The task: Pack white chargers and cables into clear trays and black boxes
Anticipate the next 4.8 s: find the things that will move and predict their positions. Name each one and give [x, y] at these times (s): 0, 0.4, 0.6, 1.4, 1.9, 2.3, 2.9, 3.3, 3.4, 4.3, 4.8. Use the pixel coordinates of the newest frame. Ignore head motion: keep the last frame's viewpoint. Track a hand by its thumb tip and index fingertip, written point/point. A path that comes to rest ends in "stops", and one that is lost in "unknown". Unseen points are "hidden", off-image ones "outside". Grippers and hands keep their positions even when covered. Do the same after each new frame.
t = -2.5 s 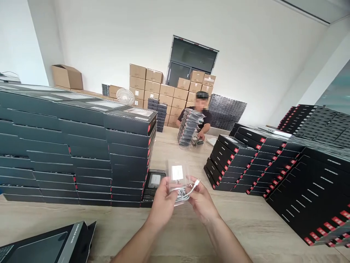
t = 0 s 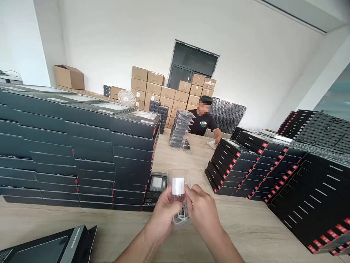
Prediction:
clear tray with white charger: [179, 196] [176, 193] [174, 190] [176, 191] [178, 192] [178, 192] [181, 191] [182, 183] [180, 183] [183, 185] [194, 201]
coiled white cable: [181, 213] [181, 205] [179, 202] [181, 202] [182, 203] [182, 203] [184, 204] [186, 196] [182, 193] [185, 199] [190, 211]
left hand: [186, 206]/[188, 187] [182, 199]/[180, 176] [181, 195]/[177, 175] [185, 199]/[182, 178] [187, 198]/[184, 179] [187, 197]/[184, 178] [187, 196]/[186, 179] [189, 192]/[184, 182] [185, 193]/[182, 180] [188, 193]/[185, 183] [163, 229]/[164, 200]
right hand: [190, 193]/[182, 190] [189, 190]/[182, 182] [186, 191]/[182, 187] [194, 191]/[188, 189] [188, 190]/[190, 191] [188, 189]/[186, 188] [190, 188]/[185, 185] [192, 189]/[188, 179] [188, 197]/[185, 182] [187, 195]/[185, 192] [205, 182]/[202, 176]

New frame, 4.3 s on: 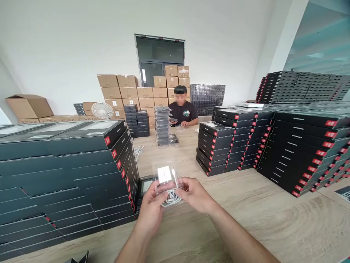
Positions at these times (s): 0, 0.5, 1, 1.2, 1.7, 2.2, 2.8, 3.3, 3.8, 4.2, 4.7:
clear tray with white charger: [167, 184] [184, 194] [186, 190] [187, 183] [206, 183] [197, 198] [186, 183] [179, 207] [181, 219] [181, 224] [179, 226]
coiled white cable: [171, 197] [181, 206] [183, 201] [181, 193] [187, 189] [187, 215] [183, 219] [180, 222] hidden hidden hidden
black retail box with window: [79, 259] [79, 259] outside outside [175, 235] [178, 223] [185, 219] [177, 227] [179, 223] [179, 229] [177, 231]
left hand: [171, 191]/[169, 181] [152, 235]/[151, 206] outside/[97, 259] outside/[137, 223] [178, 238]/[172, 188] [186, 226]/[177, 182] [193, 207]/[168, 174] [174, 207]/[158, 181] [169, 206]/[175, 201] [166, 204]/[172, 203] [165, 203]/[173, 202]
right hand: [173, 192]/[172, 189] [189, 173]/[187, 168] [192, 177]/[191, 172] [200, 176]/[199, 171] [232, 194]/[233, 175] [228, 196]/[215, 176] [200, 179]/[191, 170] [192, 178]/[188, 181] [198, 204]/[195, 198] [194, 207]/[189, 203] [197, 209]/[188, 204]

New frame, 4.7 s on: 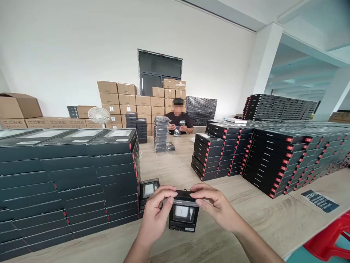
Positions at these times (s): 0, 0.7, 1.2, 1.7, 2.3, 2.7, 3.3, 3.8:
clear tray with white charger: [183, 214] [186, 196] hidden hidden hidden hidden hidden hidden
black retail box with window: [184, 213] [185, 199] [151, 188] stops
black retail box with window: [209, 138] [209, 138] [209, 138] [206, 138] [195, 209] [188, 215] [190, 240] [189, 238]
left hand: [171, 197]/[177, 196] [189, 226]/[192, 222] [194, 236]/[195, 243] [159, 205]/[168, 209] [184, 201]/[190, 192] [202, 210]/[181, 182] [187, 253]/[201, 215] [184, 250]/[191, 210]
right hand: [197, 200]/[190, 197] [195, 181]/[191, 173] [160, 177]/[161, 171] [212, 148]/[208, 140] [211, 208]/[211, 189] [200, 241]/[193, 213] [205, 245]/[198, 224] [204, 230]/[197, 211]

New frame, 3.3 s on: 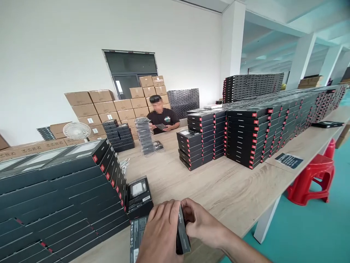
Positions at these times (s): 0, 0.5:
left hand: [174, 243]/[183, 205] [172, 241]/[174, 204]
right hand: [188, 231]/[179, 215] [188, 217]/[180, 202]

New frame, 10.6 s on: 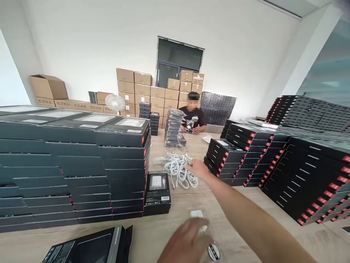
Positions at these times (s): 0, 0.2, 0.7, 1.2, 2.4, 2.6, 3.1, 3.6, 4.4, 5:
coiled white cable: [186, 169] [185, 170] [194, 193] [198, 193] [198, 205] [202, 209] [199, 209] [199, 207] [195, 203] [192, 204]
right hand: [186, 166]/[189, 168] [188, 169]/[189, 171] [199, 192]/[200, 187] [204, 190]/[201, 184] [212, 177]/[208, 196] [214, 189]/[212, 203] [211, 203]/[209, 204] [206, 198]/[201, 199] [195, 200]/[195, 202] [198, 201]/[200, 211]

